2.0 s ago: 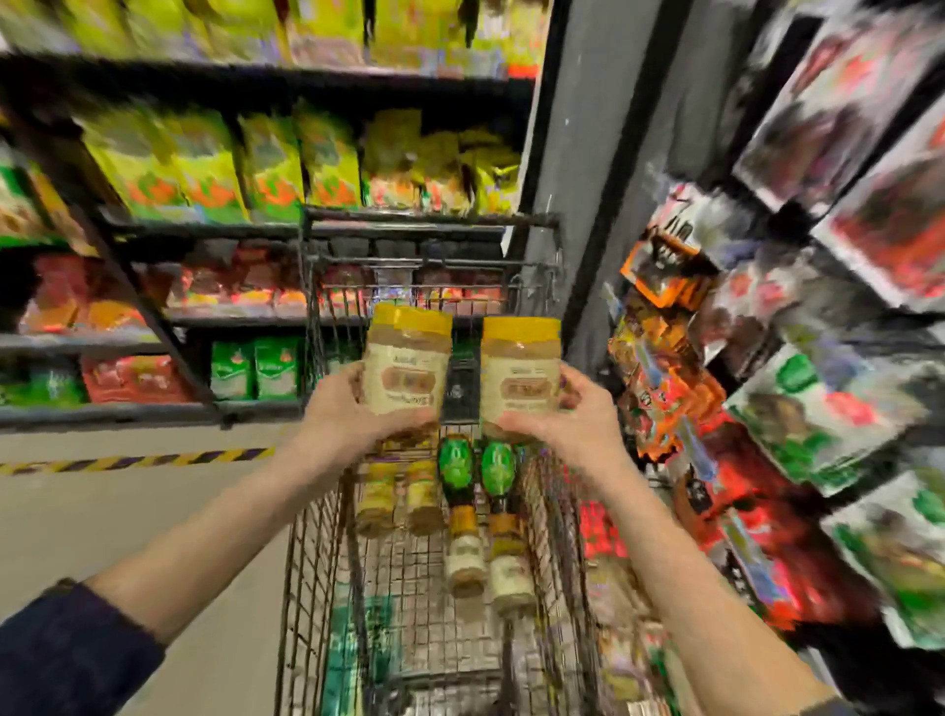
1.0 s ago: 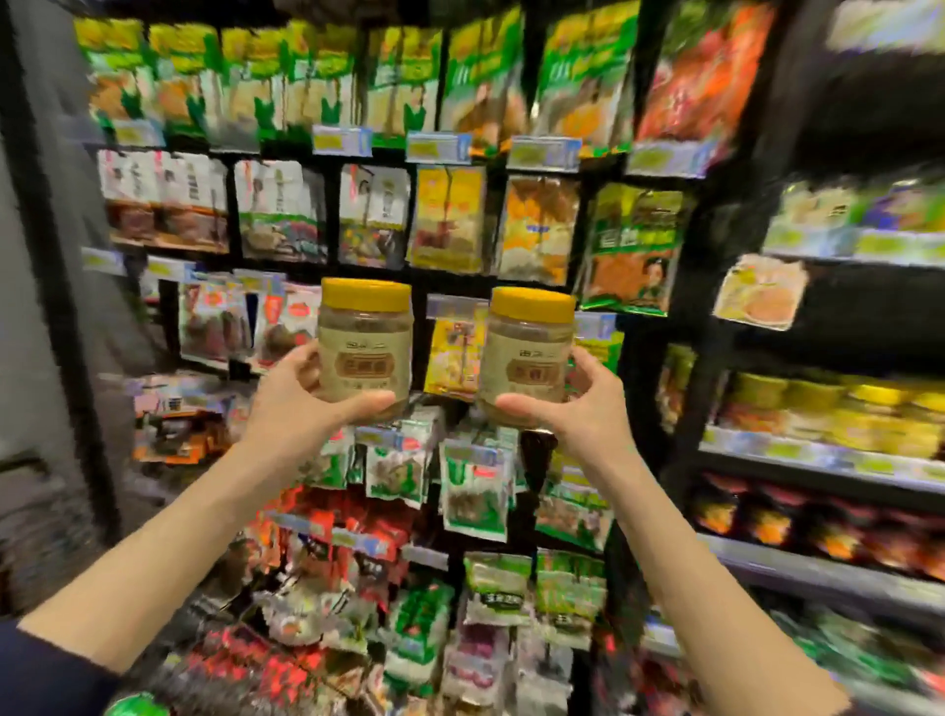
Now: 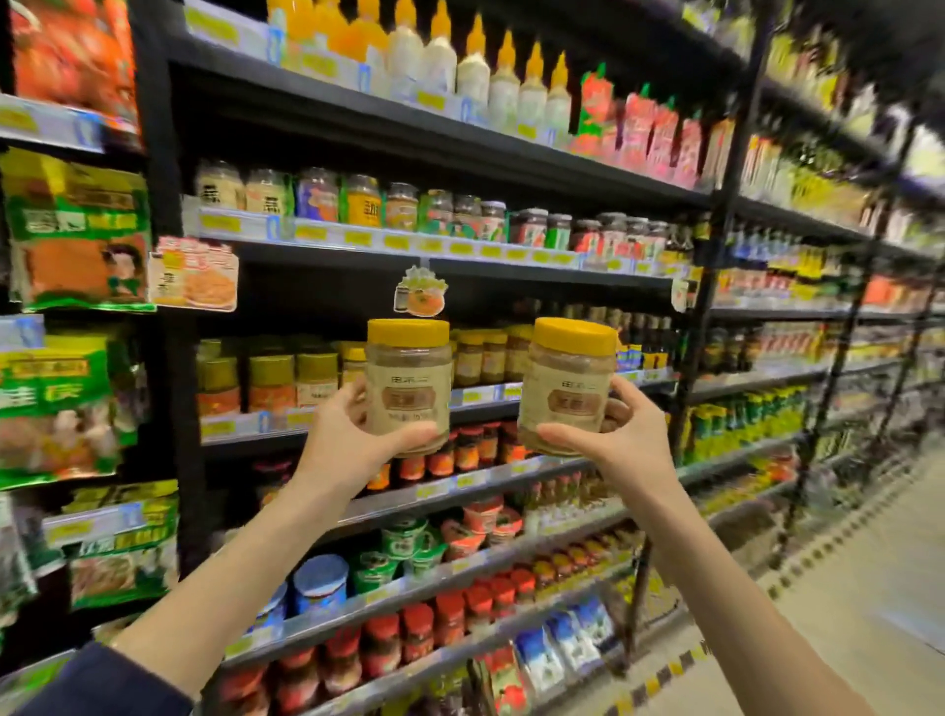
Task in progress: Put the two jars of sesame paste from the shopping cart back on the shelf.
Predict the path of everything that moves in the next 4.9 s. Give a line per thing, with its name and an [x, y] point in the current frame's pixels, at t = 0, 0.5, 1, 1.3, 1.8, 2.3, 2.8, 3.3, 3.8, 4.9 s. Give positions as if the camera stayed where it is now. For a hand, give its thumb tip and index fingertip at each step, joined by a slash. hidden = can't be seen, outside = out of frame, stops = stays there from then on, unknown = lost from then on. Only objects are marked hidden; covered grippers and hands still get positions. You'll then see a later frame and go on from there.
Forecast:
sesame paste jar with yellow lid: [409, 385] [463, 371] [437, 347] [409, 352] [398, 357] [395, 363] [410, 363] [458, 349] [475, 348] [461, 372]
sesame paste jar with yellow lid: [567, 385] [562, 371] [508, 341] [476, 344] [439, 362] [430, 372] stops
left hand: [437, 430]/[403, 380] [483, 399]/[459, 363] [455, 372]/[433, 343] [433, 373]/[400, 346] [424, 375]/[391, 348] [425, 379]/[385, 354] [435, 382]/[407, 356] [478, 369]/[445, 345] [495, 361]/[467, 337] [442, 409]/[426, 389]
right hand: [538, 432]/[569, 379] [544, 398]/[568, 360] [495, 364]/[514, 336] [463, 366]/[481, 337] [435, 382]/[439, 360] [427, 390]/[430, 370] [430, 383]/[432, 370] [477, 331]/[453, 314] [481, 336]/[468, 315] [465, 367]/[454, 344]

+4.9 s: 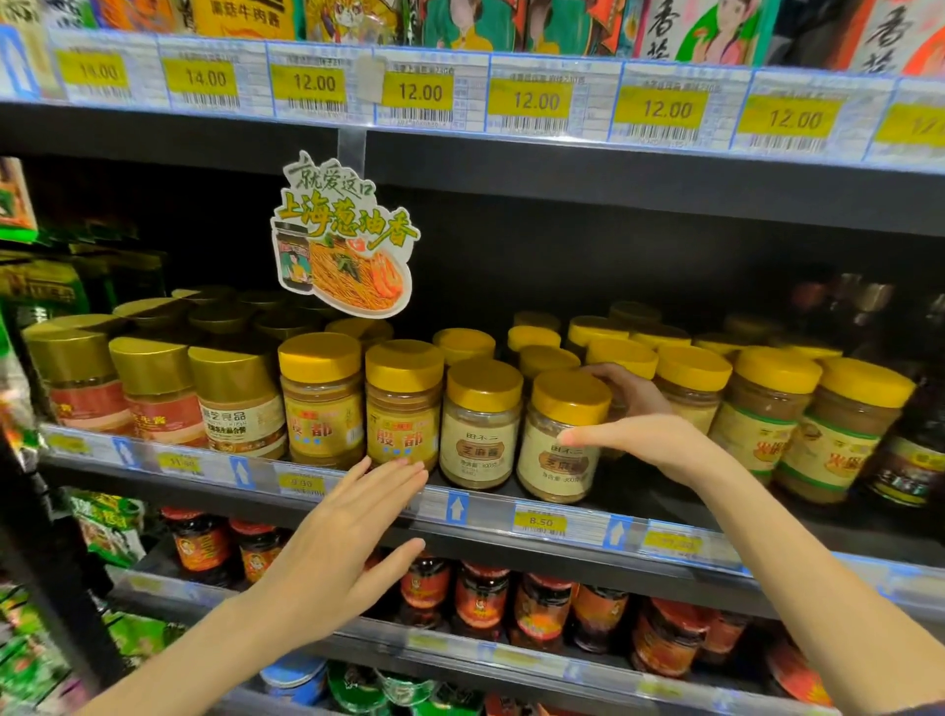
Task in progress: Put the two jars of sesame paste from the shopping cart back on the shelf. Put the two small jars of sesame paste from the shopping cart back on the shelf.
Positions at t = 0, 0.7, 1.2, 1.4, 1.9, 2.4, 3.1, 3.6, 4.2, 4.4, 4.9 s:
left hand: [428, 542]/[433, 469] [372, 582]/[400, 477] outside outside unknown
right hand: [555, 439]/[568, 368] [570, 485]/[592, 427] outside/[306, 623] outside/[43, 679] outside outside outside outside outside outside outside

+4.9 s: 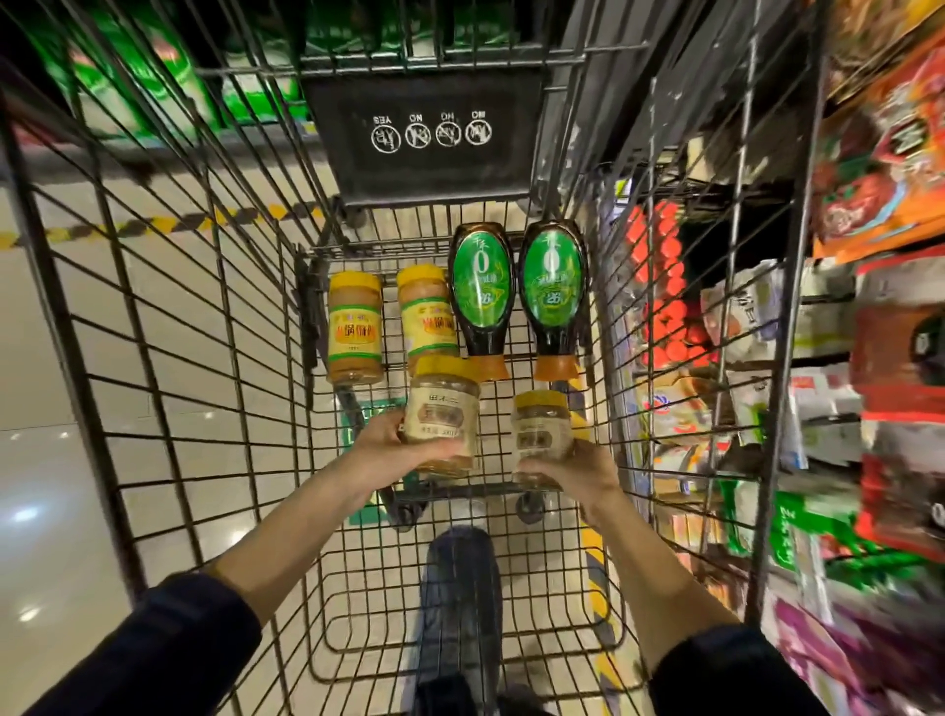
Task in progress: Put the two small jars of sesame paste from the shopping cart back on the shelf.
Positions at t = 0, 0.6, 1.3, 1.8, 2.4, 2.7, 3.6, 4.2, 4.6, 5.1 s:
small sesame paste jar with yellow lid: [542, 437] [595, 412] hidden hidden hidden hidden hidden hidden hidden hidden
left hand: [471, 450]/[454, 424] [498, 551]/[451, 466] unknown
right hand: [507, 464]/[538, 448] [582, 525]/[599, 472] unknown

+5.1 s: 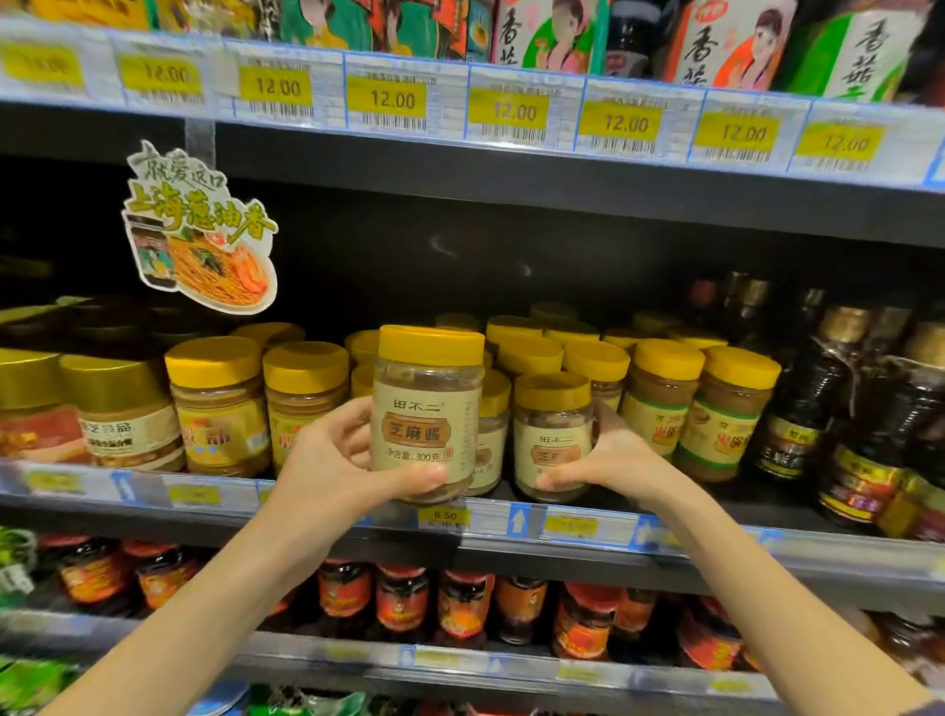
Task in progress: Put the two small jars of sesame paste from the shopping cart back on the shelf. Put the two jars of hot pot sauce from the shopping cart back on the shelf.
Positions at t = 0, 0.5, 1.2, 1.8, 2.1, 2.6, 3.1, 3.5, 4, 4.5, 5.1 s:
small sesame paste jar with yellow lid: [425, 413] [453, 433] [648, 436] [684, 418] [675, 423] [636, 449] [631, 446] [628, 446] [634, 461] [634, 461] hidden
left hand: [448, 485]/[429, 405] [472, 507]/[447, 417] [673, 513]/[627, 418] [675, 540]/[624, 410] [535, 566]/[504, 484] [509, 587]/[490, 497] [505, 596]/[489, 499] [494, 601]/[487, 498] outside/[516, 605] outside unknown
right hand: [535, 481]/[559, 403] [530, 497]/[547, 417] [664, 418]/[641, 331] [685, 410]/[666, 321] [668, 423]/[665, 341] [631, 457]/[627, 377] [628, 453]/[614, 373] [627, 449]/[637, 358] [641, 699]/[625, 564] outside unknown

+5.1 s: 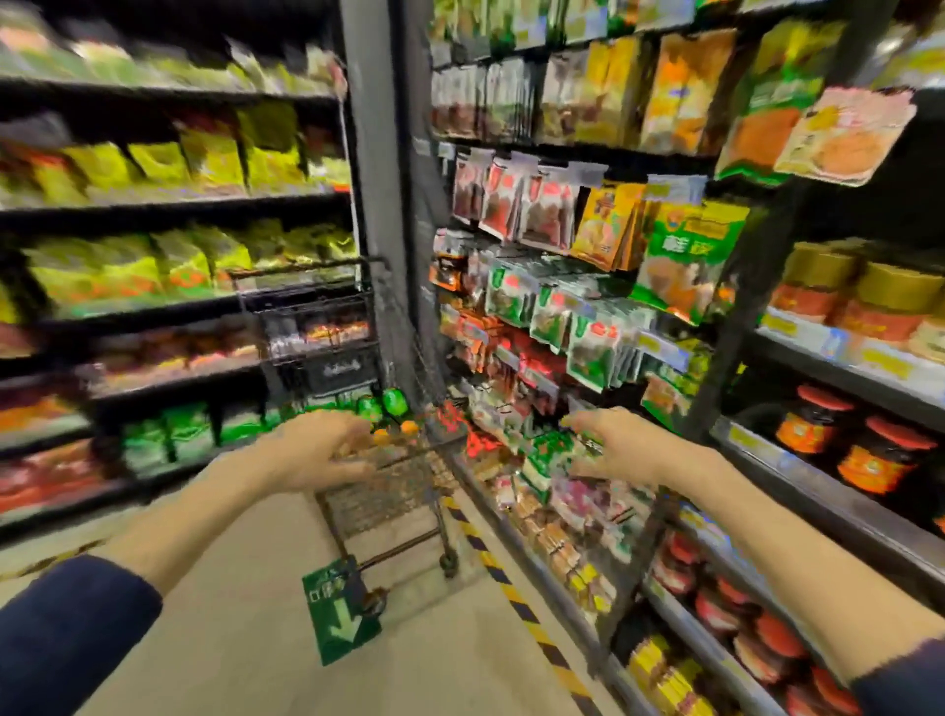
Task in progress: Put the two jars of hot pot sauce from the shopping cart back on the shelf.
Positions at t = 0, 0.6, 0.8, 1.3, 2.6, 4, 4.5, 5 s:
hot pot sauce jar with yellow-green label: hidden [322, 438] [322, 438] [322, 438] [322, 431] [321, 433] [320, 394] [320, 319]
hot pot sauce jar with yellow-green label: hidden [352, 432] [352, 432] [352, 432] [352, 432] [345, 435] [349, 393] [366, 314]
left hand: [380, 466]/[379, 426] [250, 437]/[241, 411] [284, 411]/[272, 391] [339, 378]/[324, 367] [335, 438]/[330, 439] [338, 434]/[331, 439] [335, 398]/[326, 405] [337, 334]/[324, 332]
right hand: [562, 467]/[555, 413] [385, 401]/[381, 376] [394, 386]/[390, 368] [417, 359]/[411, 347] [368, 407]/[367, 405] [339, 437]/[348, 441] [347, 396]/[351, 400] [366, 326]/[367, 320]

